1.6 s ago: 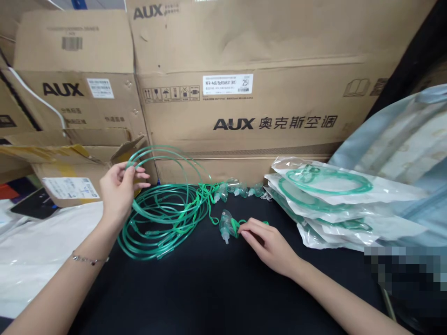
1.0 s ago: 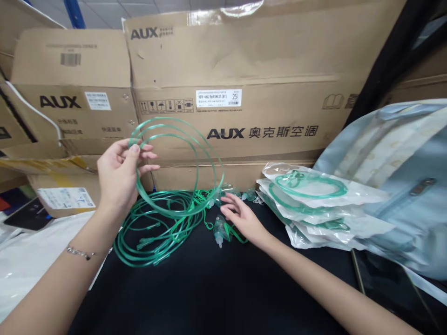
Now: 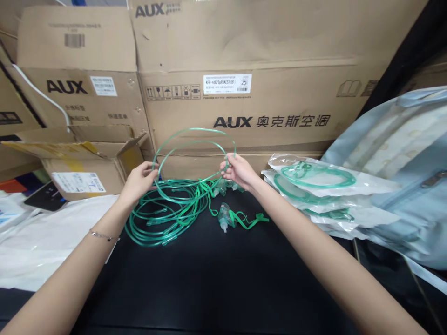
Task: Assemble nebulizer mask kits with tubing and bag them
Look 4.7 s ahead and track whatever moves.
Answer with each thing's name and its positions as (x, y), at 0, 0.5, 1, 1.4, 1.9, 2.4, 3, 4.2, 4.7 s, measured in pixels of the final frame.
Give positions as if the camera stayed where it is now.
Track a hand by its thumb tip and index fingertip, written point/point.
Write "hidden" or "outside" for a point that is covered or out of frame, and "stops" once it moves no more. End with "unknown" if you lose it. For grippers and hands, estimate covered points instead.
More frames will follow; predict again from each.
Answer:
coiled green oxygen tubing: (193, 164) (215, 175) (210, 200) (205, 194) (199, 247) (207, 257) (231, 256) (244, 285) (236, 301)
left hand: (160, 171)/(161, 167) (188, 173)/(189, 168) (221, 201)/(226, 194) (209, 199)/(214, 192) (211, 211)/(212, 206) (201, 233)/(201, 223) (210, 260)/(213, 244) (215, 234)/(210, 233) (213, 234)/(213, 236)
right hand: (227, 155)/(227, 158) (242, 161)/(243, 168) (223, 176)/(223, 182) (234, 177)/(222, 189) (234, 246)/(217, 248) (234, 252)/(238, 258) (259, 247)/(250, 241) (241, 229)/(233, 215) (224, 227)/(219, 224)

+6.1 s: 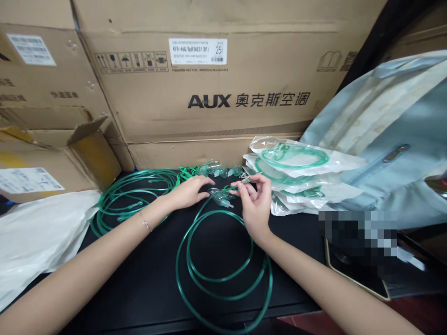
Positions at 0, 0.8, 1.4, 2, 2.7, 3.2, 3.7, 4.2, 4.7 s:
coiled green oxygen tubing: (223, 265) (234, 261) (232, 255) (233, 258) (233, 262) (234, 263) (234, 266) (232, 267) (231, 269)
clear nebulizer mask with green strap: (221, 196) (190, 185) (184, 187) (174, 184) (175, 189) (173, 186) (177, 196) (180, 199) (174, 193)
left hand: (210, 194)/(215, 187) (197, 197)/(192, 182) (190, 193)/(185, 179) (191, 192)/(183, 181) (194, 197)/(186, 191) (196, 196)/(187, 181) (190, 183)/(197, 188) (192, 187)/(198, 194) (191, 185)/(195, 182)
right hand: (240, 183)/(250, 180) (228, 178)/(232, 177) (217, 193)/(212, 192) (211, 197)/(206, 195) (209, 202)/(206, 201) (207, 203)/(207, 204) (205, 207)/(207, 210) (203, 212)/(208, 218) (205, 208)/(206, 211)

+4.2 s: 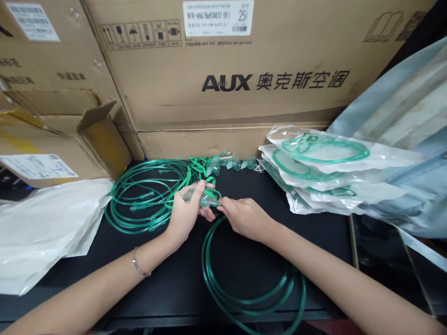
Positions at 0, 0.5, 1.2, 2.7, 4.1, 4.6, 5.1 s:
coiled green oxygen tubing: (251, 267) (251, 269) (250, 270) (220, 245) (227, 228) (232, 222) (231, 215)
clear nebulizer mask with green strap: (203, 195) (200, 188) (207, 187) (224, 169) (222, 216) (226, 205) (228, 190)
left hand: (208, 180)/(214, 187) (209, 178)/(211, 174) (217, 185)/(224, 181) (239, 167)/(237, 171) (210, 216)/(221, 204) (211, 203)/(214, 189) (211, 206)/(208, 194)
right hand: (219, 207)/(223, 213) (222, 203)/(222, 206) (226, 201)/(222, 204) (252, 226)/(258, 223) (251, 228)/(249, 229) (247, 222)/(250, 231) (233, 214)/(242, 220)

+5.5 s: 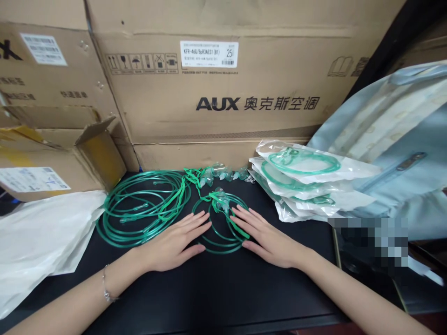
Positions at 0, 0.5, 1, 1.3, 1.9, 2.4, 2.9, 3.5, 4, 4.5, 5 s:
left hand: (201, 247)/(214, 223) (202, 246)/(215, 224) (203, 219)/(209, 207) (203, 201)/(205, 200) (217, 220)/(220, 197) (205, 197)/(206, 200) (217, 199)/(218, 199) (215, 202)/(218, 205) (209, 205)/(208, 200) (222, 216)/(222, 196) (215, 201)/(215, 205)
right hand: (244, 241)/(231, 217) (242, 242)/(229, 223) (242, 239)/(230, 224) (240, 225)/(232, 223) (215, 205)/(218, 204) (215, 205)/(213, 187) (216, 210)/(216, 192) (219, 209)/(212, 193) (217, 207)/(213, 193) (221, 198)/(220, 191) (216, 209)/(214, 195)

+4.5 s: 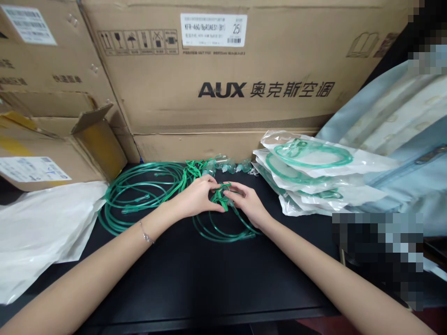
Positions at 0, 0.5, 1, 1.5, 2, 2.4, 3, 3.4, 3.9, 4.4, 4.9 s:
coiled green oxygen tubing: (223, 215) (223, 215) (223, 215) (223, 215) (223, 215) (223, 215) (223, 215) (223, 215) (223, 215) (223, 215) (227, 227)
white and clear packaging pouch: (46, 231) (46, 231) (46, 231) (46, 231) (46, 231) (46, 231) (70, 216) hidden (235, 171) (241, 165) (239, 168)
left hand: (224, 209)/(224, 190) (217, 194)/(217, 198) (217, 198)/(218, 198) (208, 201)/(213, 200) (172, 207)/(176, 201) (78, 220)/(73, 218) unknown
right hand: (224, 192)/(222, 184) (218, 202)/(217, 188) (220, 193)/(218, 190) (216, 204)/(218, 190) (217, 202)/(218, 188) (222, 204)/(225, 181) (228, 193)/(230, 177) (270, 169)/(264, 141) (259, 170)/(243, 163) (271, 165)/(259, 154) (270, 168)/(256, 158)

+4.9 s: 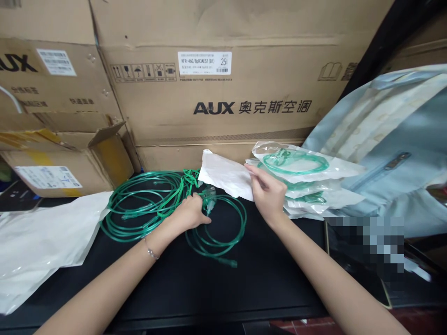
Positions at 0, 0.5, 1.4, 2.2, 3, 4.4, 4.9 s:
coiled green oxygen tubing: (217, 228) (203, 249) (189, 266) (201, 245) (204, 235) (206, 241) (217, 245)
clear nebulizer mask with green strap: (208, 200) (209, 200) (212, 221) (210, 201) (210, 192) (208, 197) (207, 199)
white and clear packaging pouch: (227, 175) (225, 175) (213, 181) (214, 185) (213, 189) (212, 188) (209, 186)
left hand: (211, 220)/(202, 204) (199, 219)/(197, 207) (191, 225)/(203, 212) (185, 206)/(194, 192) (196, 200)/(198, 199) (195, 212)/(193, 196) (209, 224)/(195, 186)
right hand: (255, 174)/(243, 166) (252, 172)/(239, 164) (236, 180)/(227, 173) (217, 190)/(218, 190) (210, 205)/(206, 199) (235, 217)/(233, 195) (235, 203)/(238, 189)

